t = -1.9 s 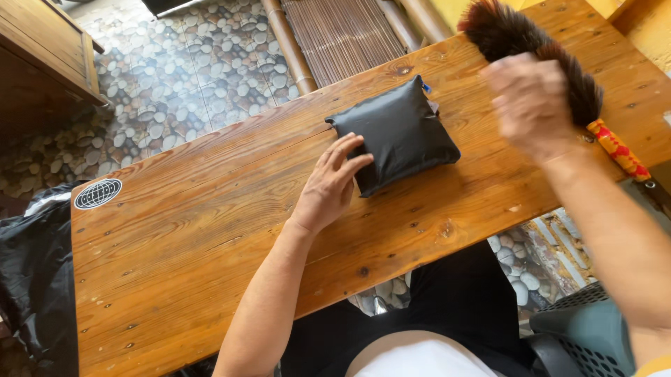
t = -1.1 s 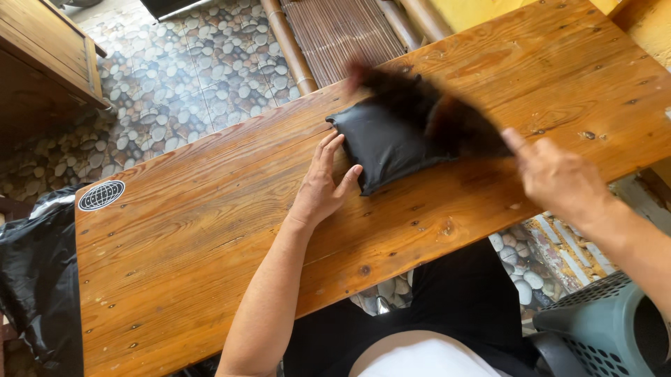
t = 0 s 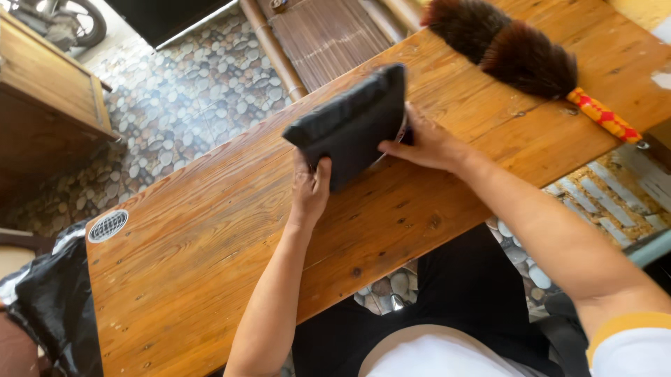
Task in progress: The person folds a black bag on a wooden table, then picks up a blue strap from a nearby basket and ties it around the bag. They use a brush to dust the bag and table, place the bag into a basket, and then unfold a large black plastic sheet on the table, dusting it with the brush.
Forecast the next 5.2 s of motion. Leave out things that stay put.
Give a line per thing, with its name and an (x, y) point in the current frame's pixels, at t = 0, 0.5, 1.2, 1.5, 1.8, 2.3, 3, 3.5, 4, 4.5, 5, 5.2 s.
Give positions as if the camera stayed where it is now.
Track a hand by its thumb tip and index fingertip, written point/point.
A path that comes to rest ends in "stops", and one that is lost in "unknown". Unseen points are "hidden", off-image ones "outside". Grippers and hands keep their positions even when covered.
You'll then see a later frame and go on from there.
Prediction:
black pouch with white label: (351, 124) (388, 150) outside outside outside outside hidden hidden hidden hidden hidden hidden
large black plastic sheet with silver stripe: (58, 309) (58, 309) (58, 309) (58, 309) (58, 309) (58, 309) (58, 309) (58, 309) (58, 309) outside outside outside
left hand: (332, 165)/(311, 138) (343, 146)/(347, 147) outside outside outside outside (232, 307)/(216, 304) (160, 361)/(150, 360) (176, 370)/outside outside outside outside
right hand: (378, 144)/(391, 102) (407, 144)/(420, 122) outside outside outside outside (323, 263)/(312, 229) (210, 366)/(193, 344) outside outside outside outside

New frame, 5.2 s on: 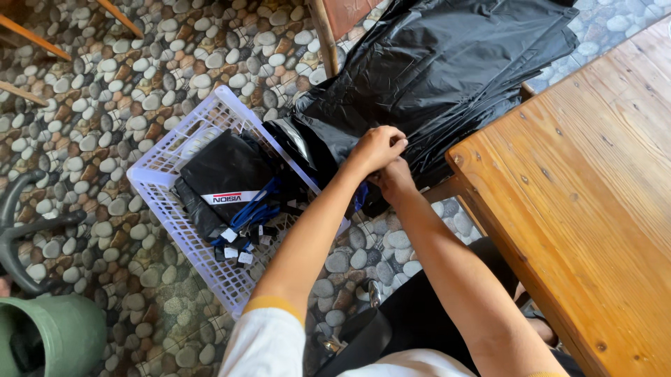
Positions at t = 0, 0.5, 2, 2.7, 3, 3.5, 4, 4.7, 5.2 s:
large black plastic sheet with silver stripe: (440, 71) (425, 77) (348, 154) (613, 211) outside outside outside stops
left hand: (400, 138)/(404, 135) (392, 145)/(366, 154) (230, 207)/(221, 198) (324, 154)/(347, 127) (535, 171)/(516, 161) outside/(637, 155) outside outside outside
right hand: (374, 153)/(378, 152) (384, 139)/(387, 142) (408, 137)/(409, 124) outside outside outside outside outside outside

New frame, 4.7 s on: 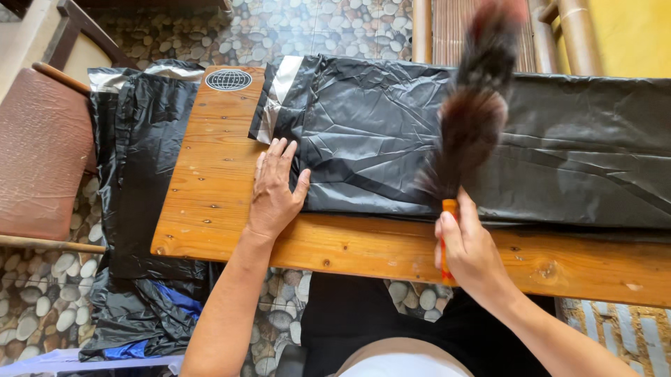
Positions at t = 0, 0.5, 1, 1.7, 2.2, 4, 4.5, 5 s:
feather duster with orange-red handle: (470, 136) (381, 168) outside outside hidden outside outside outside
large black plastic sheet with silver stripe: (503, 147) (503, 147) (503, 147) (503, 147) (498, 157) (514, 14) (537, 177) (537, 177)
left hand: (307, 172)/(294, 144) (312, 178)/(304, 149) (333, 191)/(323, 154) (323, 191)/(317, 156) (301, 120)/(256, 118) (277, 42)/(280, 24) (262, 153)/(274, 122) (316, 149)/(306, 113)
right hand: (437, 227)/(439, 193) (401, 243)/(396, 208) (658, 235)/(644, 205) outside unknown

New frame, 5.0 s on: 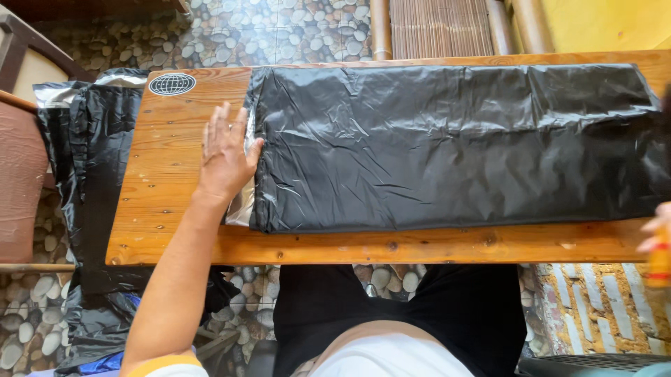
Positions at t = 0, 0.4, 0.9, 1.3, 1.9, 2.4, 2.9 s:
feather duster with orange-red handle: (664, 178) (352, 201) (375, 196) outside outside outside outside
left hand: (258, 144)/(243, 110) (274, 163)/(267, 141) (285, 182)/(270, 153) (286, 183)/(270, 157) (280, 180)/(267, 154) (277, 137)/(221, 118) (278, 127)/(271, 132)
right hand: (637, 211)/(622, 236) (397, 260)/(389, 256) (426, 261)/(413, 225) outside outside outside (627, 125)/(636, 125)

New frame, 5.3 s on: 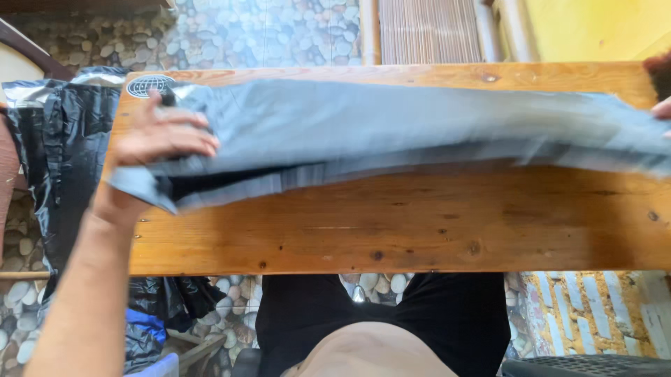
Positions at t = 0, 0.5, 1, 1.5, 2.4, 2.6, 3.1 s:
large black plastic sheet with silver stripe: (398, 131) (417, 165) (411, 173) (425, 121) (418, 119) (421, 115) (416, 112)
left hand: (185, 178)/(209, 158) (209, 206)/(243, 184) (220, 200)/(227, 179) (218, 112)/(203, 128) (232, 110)/(215, 116) (228, 106)/(203, 105) (329, 117)/(317, 85)

